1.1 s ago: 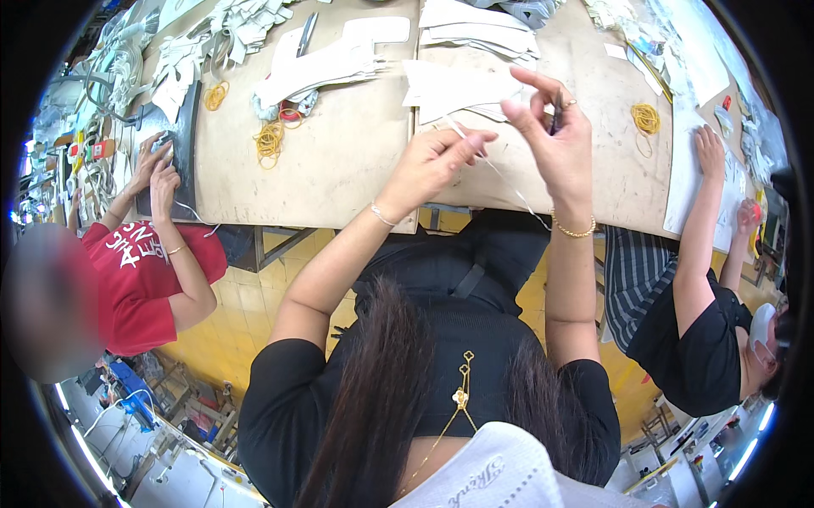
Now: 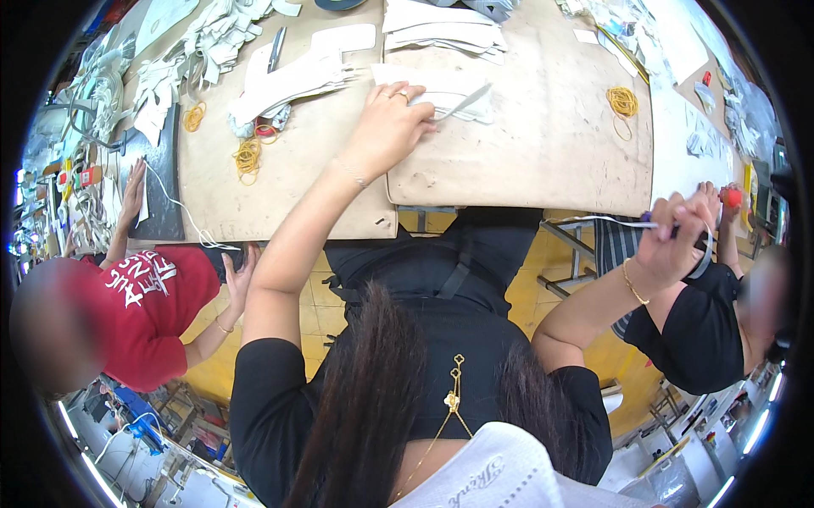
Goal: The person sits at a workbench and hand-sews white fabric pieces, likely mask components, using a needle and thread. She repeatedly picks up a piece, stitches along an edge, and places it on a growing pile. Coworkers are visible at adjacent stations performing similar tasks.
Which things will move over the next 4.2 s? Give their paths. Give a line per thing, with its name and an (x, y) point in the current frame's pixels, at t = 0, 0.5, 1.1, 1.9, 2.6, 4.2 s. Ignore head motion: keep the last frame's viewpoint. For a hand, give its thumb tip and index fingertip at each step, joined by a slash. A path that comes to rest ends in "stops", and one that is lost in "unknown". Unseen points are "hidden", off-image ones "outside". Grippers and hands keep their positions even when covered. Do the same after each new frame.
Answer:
white curved fabric piece: (443, 99) (442, 116) (445, 171) (435, 188) (437, 187) (451, 196)
small dark thread snips: (659, 225) (489, 96) (574, 127) (463, 167) (469, 175) (512, 206)
thin white tape strip: (608, 220) (525, 173) (543, 182) hidden hidden hidden
left hand: (425, 130)/(421, 117) (421, 150)/(417, 136) (432, 184)/(424, 161) (419, 200)/(427, 181) (417, 203)/(427, 182) (422, 216)/(444, 185)
right hand: (691, 215)/(690, 197) (467, 93)/(470, 104) (553, 109)/(542, 114) (441, 169)/(448, 182) (451, 178)/(463, 188) (487, 203)/(503, 215)

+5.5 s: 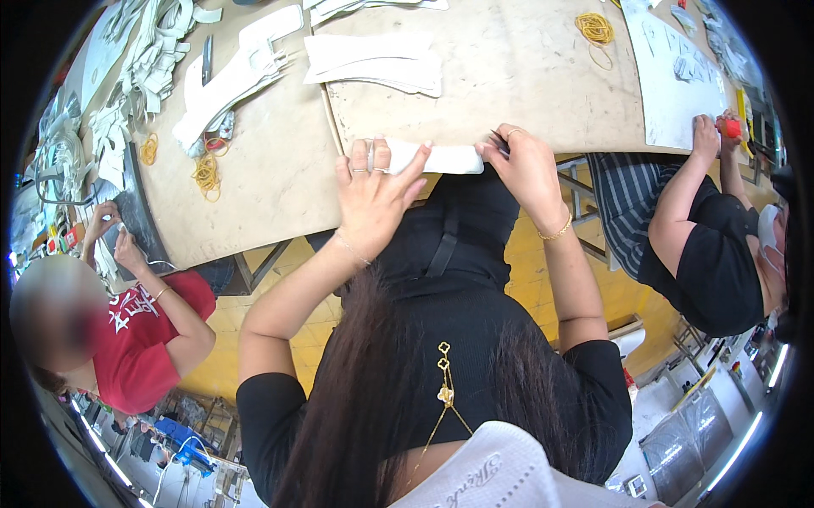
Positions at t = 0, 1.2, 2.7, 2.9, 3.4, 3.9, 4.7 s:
white curved fabric piece: (430, 157) (448, 141) (438, 152) (438, 153) (436, 158) (436, 153) (396, 140)
small dark thread snips: (500, 144) (497, 164) (471, 143) (460, 163) (450, 174) (453, 181) hidden
left hand: (416, 183)/(431, 144) (442, 163)/(457, 139) (423, 147)/(418, 120) (423, 146)/(419, 120) (425, 145)/(423, 120) (423, 152)/(429, 121) (385, 159)/(387, 123)
right hand: (481, 144)/(497, 144) (502, 156)/(485, 134) (466, 143)/(460, 126) (464, 158)/(450, 136) (464, 167)/(439, 139) (459, 170)/(439, 143) (461, 164)/(437, 147)

